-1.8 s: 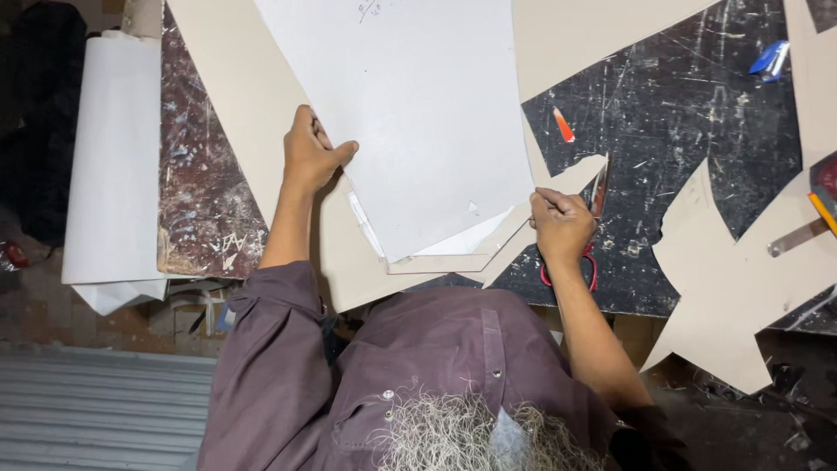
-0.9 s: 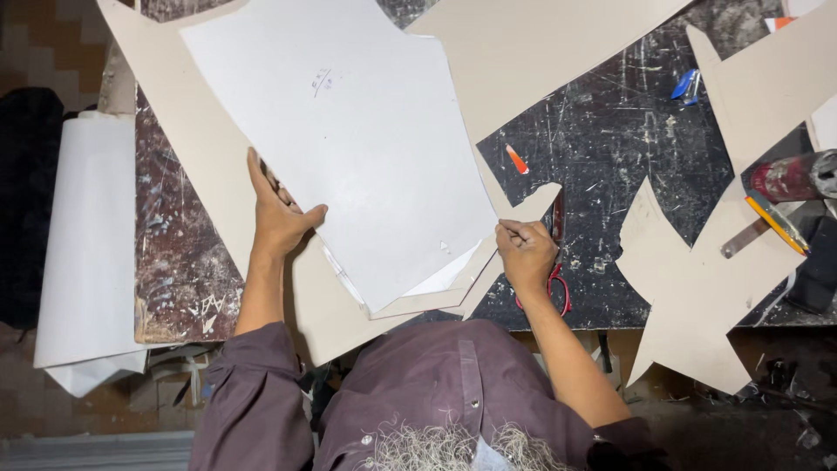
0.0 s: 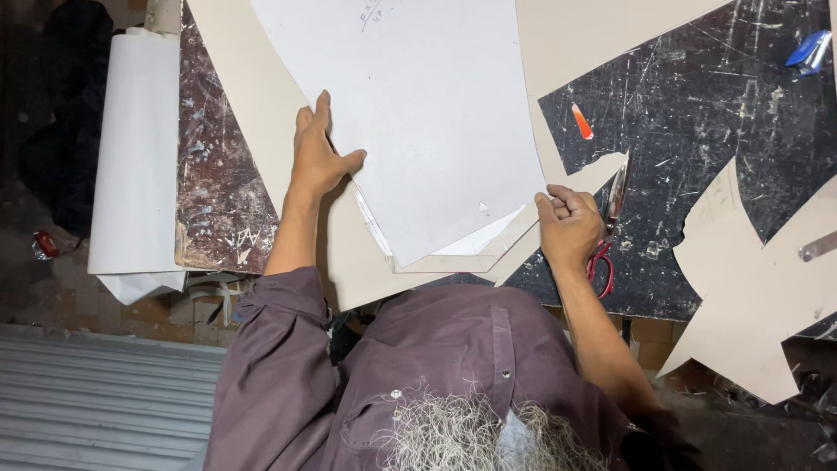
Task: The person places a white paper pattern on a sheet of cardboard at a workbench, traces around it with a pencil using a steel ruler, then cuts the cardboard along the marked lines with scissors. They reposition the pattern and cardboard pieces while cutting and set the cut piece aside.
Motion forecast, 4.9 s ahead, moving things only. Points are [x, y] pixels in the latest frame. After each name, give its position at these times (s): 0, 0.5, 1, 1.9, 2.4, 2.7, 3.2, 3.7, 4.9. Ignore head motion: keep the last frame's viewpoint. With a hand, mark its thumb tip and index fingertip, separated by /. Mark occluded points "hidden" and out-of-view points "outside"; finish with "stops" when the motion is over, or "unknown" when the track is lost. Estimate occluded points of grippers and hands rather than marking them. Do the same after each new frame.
large white pattern sheet: [411, 94] [410, 97] [405, 91] [397, 86] [429, 102] [439, 102] [435, 112] [428, 92] [429, 83]
left hand: [365, 156]/[323, 91] [367, 156]/[357, 135] [395, 182]/[372, 141] [404, 169]/[380, 141] [344, 223]/[341, 206] [403, 259]/[389, 242] [413, 262]/[401, 248] [428, 258]/[415, 244] [445, 253]/[435, 237]
right hand: [539, 197]/[549, 189] [542, 194]/[551, 188] [540, 205]/[551, 194] [549, 196]/[558, 187] [535, 209]/[545, 200] [535, 208]/[545, 199] [546, 208]/[554, 199] [563, 206]/[570, 201] [586, 201]/[594, 195]

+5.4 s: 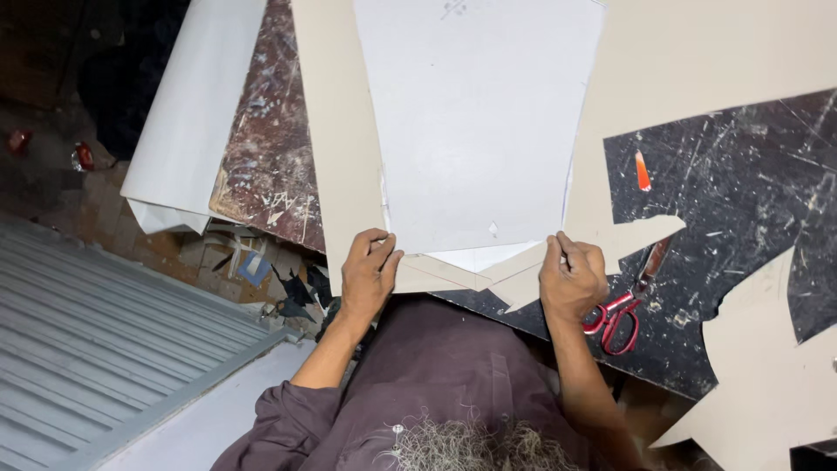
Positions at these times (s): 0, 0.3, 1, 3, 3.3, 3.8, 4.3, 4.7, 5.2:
large white pattern sheet: [473, 94] [454, 83] [471, 84] stops
yellow pencil and craft knife bunch: outside outside outside hidden [648, 235] [459, 170] [437, 169] [428, 180] [421, 181]
left hand: [399, 253]/[394, 238] [384, 244]/[386, 234] [396, 241]/[434, 204] [451, 255]/[481, 210] [464, 252]/[478, 210] [485, 274]/[458, 242] [485, 274]/[461, 227] [480, 267]/[469, 223] [485, 258]/[477, 208]
right hand: [552, 239]/[561, 234] [531, 231]/[541, 227] [509, 223]/[519, 220] unknown

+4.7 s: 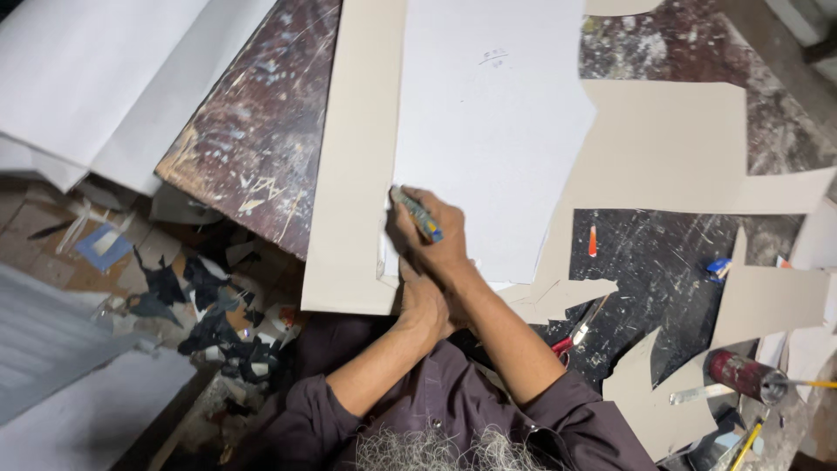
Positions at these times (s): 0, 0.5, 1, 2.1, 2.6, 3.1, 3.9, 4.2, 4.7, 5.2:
yellow pencil and craft knife bunch: [416, 213] [431, 220] [420, 229] [412, 291] [412, 288] [475, 287] [570, 312] [596, 307] [574, 307] [577, 308]
left hand: [459, 313]/[450, 267] [468, 306]/[468, 256] [463, 312]/[461, 257] [463, 289]/[464, 246] [475, 320]/[472, 255] [473, 309]/[466, 260] [398, 245]/[403, 226] [395, 251]/[404, 234] [397, 266]/[402, 247] [470, 274]/[474, 238]
right hand: [397, 208]/[402, 191] [404, 219]/[407, 199] [401, 218]/[405, 202] [396, 283]/[399, 264] [396, 287]/[399, 270] [456, 278]/[459, 256] [551, 290]/[559, 283] [582, 289]/[589, 278] [557, 293]/[564, 280] [553, 295]/[567, 283]

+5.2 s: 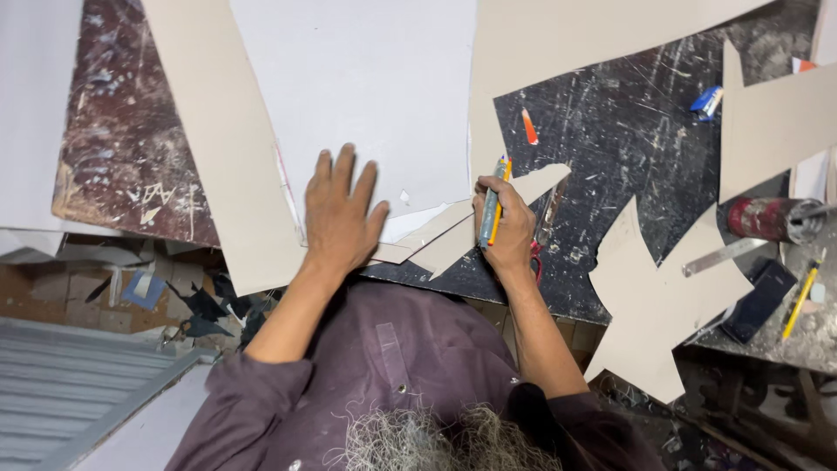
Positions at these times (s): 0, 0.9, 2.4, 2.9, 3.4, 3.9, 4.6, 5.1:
large white pattern sheet: [364, 85] [364, 85] [364, 85] [364, 85] [341, 49] [492, 44] [628, 69] [618, 67]
L-shaped cardboard piece faced with white paper: [405, 229] [405, 229] [405, 229] [405, 229] [405, 229] [405, 229] [403, 134] [299, 60]
yellow pencil and craft knife bunch: [494, 203] [494, 229] [497, 248] [505, 166] [505, 193] stops
left hand: [381, 206]/[368, 167] [450, 197]/[415, 153] [450, 192]/[410, 149] [373, 183]/[360, 157] [293, 208]/[279, 176] [219, 137]/[226, 126] [346, 166]/[332, 149] [285, 141]/[288, 145]
right hand: [476, 198]/[486, 179] [479, 223]/[487, 198] [485, 240]/[494, 211] [474, 202]/[482, 166] [450, 180]/[477, 149] [641, 154]/[645, 137] [627, 205]/[656, 193] [571, 254]/[572, 248]

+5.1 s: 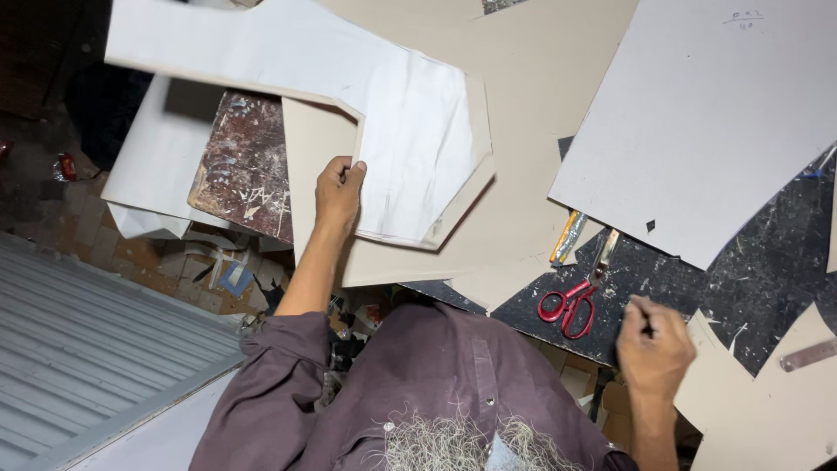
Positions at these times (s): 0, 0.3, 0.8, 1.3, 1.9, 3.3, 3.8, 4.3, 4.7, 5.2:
L-shaped cardboard piece faced with white paper: [379, 98] [374, 128] [369, 162] [343, 156] [284, 75] [354, 217] [354, 219] [355, 219] [353, 221] [354, 232]
red-handled scissors: [590, 283] [587, 286] [586, 285] [562, 318] [524, 274] [495, 288] [487, 276] [487, 274] [485, 279] [493, 264]
left hand: [363, 164]/[365, 169] [410, 192]/[407, 195] [354, 207]/[311, 157] [317, 173]/[318, 163] [270, 93]/[280, 76] [316, 260]/[322, 232] [316, 264]/[321, 236] [316, 264]/[321, 236] [314, 264]/[320, 237] [308, 272]/[317, 248]
right hand: [631, 305]/[634, 299] [552, 312]/[572, 306] [561, 308]/[580, 307] [546, 342]/[539, 343] [502, 317]/[506, 309] [495, 317]/[489, 336] [483, 303]/[475, 321] [481, 300]/[475, 324] [479, 302]/[475, 328] [488, 290]/[483, 315]

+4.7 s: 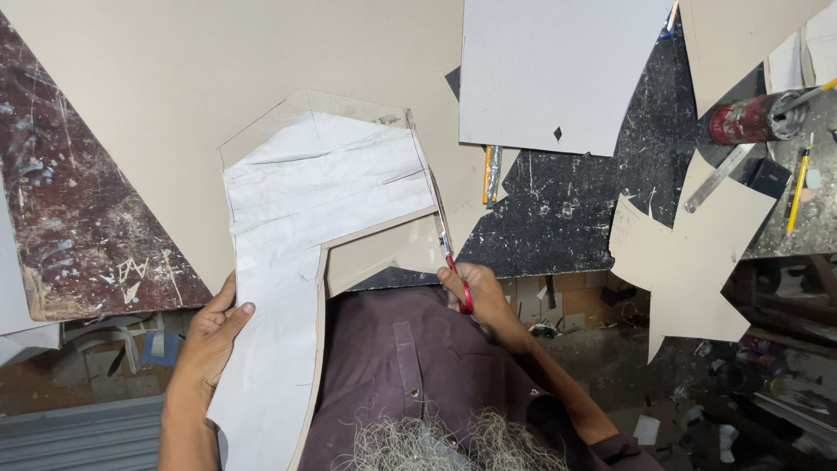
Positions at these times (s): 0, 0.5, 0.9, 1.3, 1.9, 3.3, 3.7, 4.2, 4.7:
L-shaped cardboard piece faced with white paper: [280, 246] [284, 257] [286, 260] [289, 267] [291, 267] [236, 68] [274, 60] [334, 120] [367, 108]
red-handled scissors: [447, 249] [454, 233] [457, 227] [457, 227] [446, 233] [423, 323] stops
left hand: [254, 306]/[244, 273] [252, 318]/[246, 286] [250, 323]/[244, 292] [253, 326]/[248, 295] [256, 325]/[251, 291] [174, 275]/[208, 248] [322, 248]/[323, 233] [260, 259]/[254, 236] [244, 240]/[241, 221]
right hand: [442, 267]/[447, 291] [447, 253]/[450, 277] [448, 247]/[455, 271] [446, 246]/[458, 267] [446, 241]/[454, 264] [483, 125]/[480, 107] [382, 211]/[382, 204] [398, 199]/[395, 188] [411, 194]/[416, 179]

